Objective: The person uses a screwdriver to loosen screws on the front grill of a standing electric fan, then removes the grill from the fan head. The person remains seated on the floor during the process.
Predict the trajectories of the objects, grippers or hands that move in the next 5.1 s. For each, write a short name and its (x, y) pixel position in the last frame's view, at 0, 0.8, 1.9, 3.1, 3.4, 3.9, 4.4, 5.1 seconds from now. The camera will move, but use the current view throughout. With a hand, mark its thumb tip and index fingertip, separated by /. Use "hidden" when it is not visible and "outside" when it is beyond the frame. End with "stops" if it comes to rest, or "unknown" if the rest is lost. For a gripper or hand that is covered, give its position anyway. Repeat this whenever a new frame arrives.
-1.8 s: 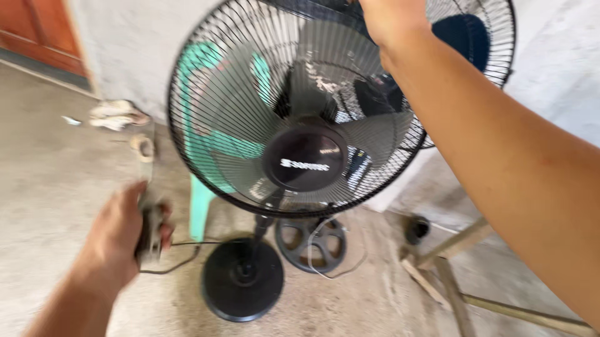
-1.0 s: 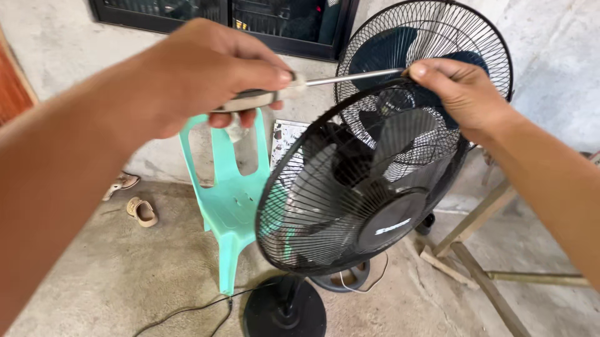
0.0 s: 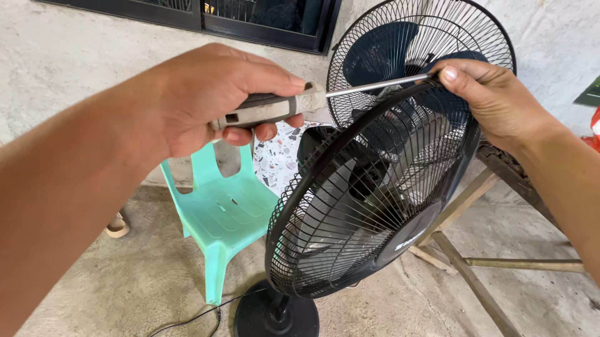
grey-handled screwdriver: (314, 96) (332, 66) (346, 77) (340, 68) (338, 61) (338, 81) (333, 83) (335, 97)
left hand: (298, 88)/(308, 102) (294, 44)/(300, 65) (287, 43)/(264, 86) (286, 67)/(293, 51) (285, 51)/(282, 45) (294, 107)/(323, 66) (300, 60)/(281, 100) (333, 131)/(307, 119)
right hand: (442, 77)/(429, 78) (450, 82)/(437, 82) (444, 80)/(435, 77) (441, 83)/(432, 80) (439, 84)/(429, 79) (432, 83)/(424, 76) (431, 82)/(422, 76) (428, 81)/(416, 75)

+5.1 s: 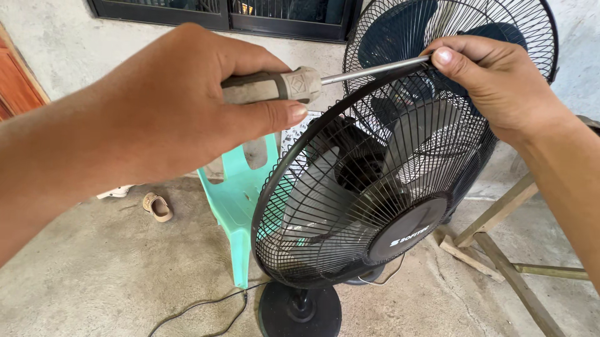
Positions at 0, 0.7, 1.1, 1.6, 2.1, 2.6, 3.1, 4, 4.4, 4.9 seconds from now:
grey-handled screwdriver: (309, 83) (303, 70) (306, 67) (300, 64) (297, 45) (298, 48) (296, 41) (318, 48) (323, 61) (323, 69)
left hand: (303, 116)/(290, 106) (285, 100)/(278, 79) (288, 96)/(274, 71) (289, 91)/(270, 62) (272, 77)/(265, 39) outside/(271, 68) outside/(245, 23) (283, 24)/(277, 36) (297, 46)/(297, 78) (299, 51)/(293, 83)
right hand: (437, 60)/(426, 55) (435, 56)/(422, 55) (438, 52)/(421, 59) (440, 59)/(441, 12) (436, 56)/outside (434, 55)/outside (438, 53)/outside (449, 45)/outside (456, 41)/(424, 45) (452, 41)/(422, 48)

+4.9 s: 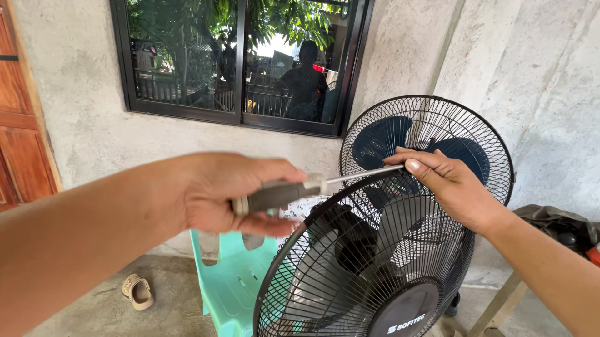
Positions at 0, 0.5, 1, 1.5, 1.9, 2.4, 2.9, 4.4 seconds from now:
grey-handled screwdriver: (317, 184) (325, 166) (323, 166) (316, 185) (321, 169) (314, 176) (308, 179) (307, 167)
left hand: (300, 174)/(295, 193) (328, 148)/(329, 153) (306, 171)/(298, 179) (288, 160)/(291, 194) (305, 189)/(290, 172) (306, 165)/(313, 183) (304, 166)/(298, 187) (292, 184)/(295, 169)
right hand: (408, 164)/(389, 165) (411, 166)/(392, 164) (410, 168)/(391, 161) (406, 171)/(387, 166) (403, 168)/(384, 162) (403, 167)/(385, 168) (403, 168)/(386, 169) (402, 171)/(387, 153)

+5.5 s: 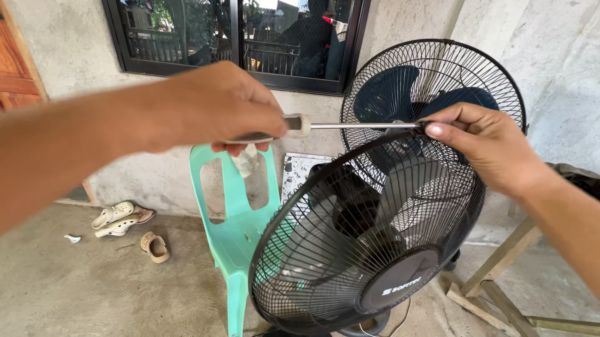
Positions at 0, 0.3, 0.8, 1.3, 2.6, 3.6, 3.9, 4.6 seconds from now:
grey-handled screwdriver: (305, 125) (306, 129) (312, 135) (310, 135) (303, 129) (322, 104) (323, 128) (317, 126)
left hand: (292, 136)/(280, 141) (284, 134)/(287, 136) (295, 163)/(287, 123) (293, 134)/(279, 136) (292, 140)/(264, 149) (315, 95)/(307, 109) (312, 118)/(313, 144) (299, 125)/(295, 140)
right hand: (430, 130)/(424, 126) (439, 135)/(427, 130) (440, 131)/(430, 128) (436, 131)/(428, 126) (439, 130)/(430, 125) (457, 129)/(447, 125) (461, 125)/(449, 123) (457, 129)/(447, 125)

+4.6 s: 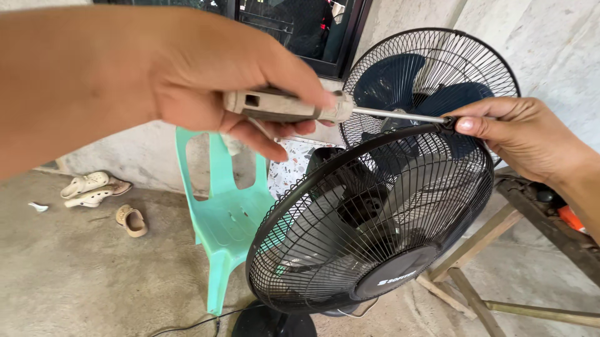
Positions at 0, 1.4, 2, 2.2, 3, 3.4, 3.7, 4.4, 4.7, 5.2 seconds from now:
grey-handled screwdriver: (339, 108) (335, 102) (333, 85) (308, 107) (319, 95) (324, 112) (318, 122) (327, 123) (323, 101) (307, 115)
black Sofitec standing fan: (369, 227) (375, 225) (385, 224) (379, 225) (378, 226) (376, 225) (377, 227) (381, 225) (378, 224) (375, 224)
left hand: (323, 104)/(312, 120) (318, 125)/(319, 90) (316, 68)/(290, 102) (299, 86)/(269, 123) (309, 86)/(285, 94) (315, 104)/(301, 117) (319, 119)/(299, 153) (315, 105)/(303, 140) (298, 104)/(294, 93) (306, 124)/(289, 145)
right hand: (461, 125)/(451, 121) (448, 128)/(439, 123) (439, 127)/(430, 120) (438, 126)/(431, 121) (445, 128)/(437, 120) (445, 129)/(437, 124) (446, 131)/(436, 126) (450, 129)/(441, 125) (448, 130)/(439, 125) (456, 131)/(447, 126)

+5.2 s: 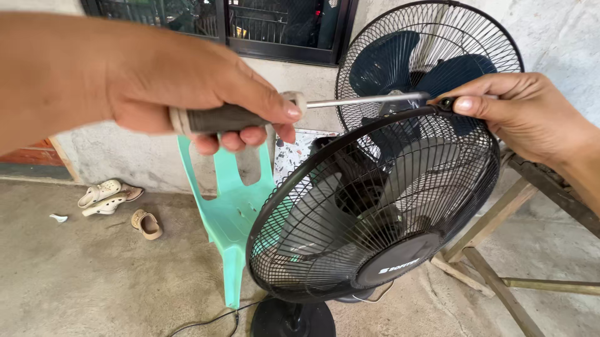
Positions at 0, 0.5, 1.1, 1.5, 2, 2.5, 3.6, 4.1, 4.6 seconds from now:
grey-handled screwdriver: (295, 106) (248, 89) (209, 138) (249, 173) (238, 182) (215, 209) outside outside outside
black Sofitec standing fan: (373, 212) (352, 229) (246, 265) outside outside outside (274, 332) outside outside
left hand: (295, 116)/(282, 139) (287, 130)/(262, 147) (244, 163)/(236, 177) (276, 202)/(260, 210) (248, 223)/(231, 204) (238, 240)/(214, 227) outside outside outside
right hand: (460, 107)/(450, 103) (515, 150)/(516, 130) (359, 241)/(356, 234) (341, 230)/(340, 221) (335, 266)/(335, 251) (343, 274)/(338, 264) (379, 261)/(372, 250) (369, 239)/(361, 228) (378, 239)/(370, 223)

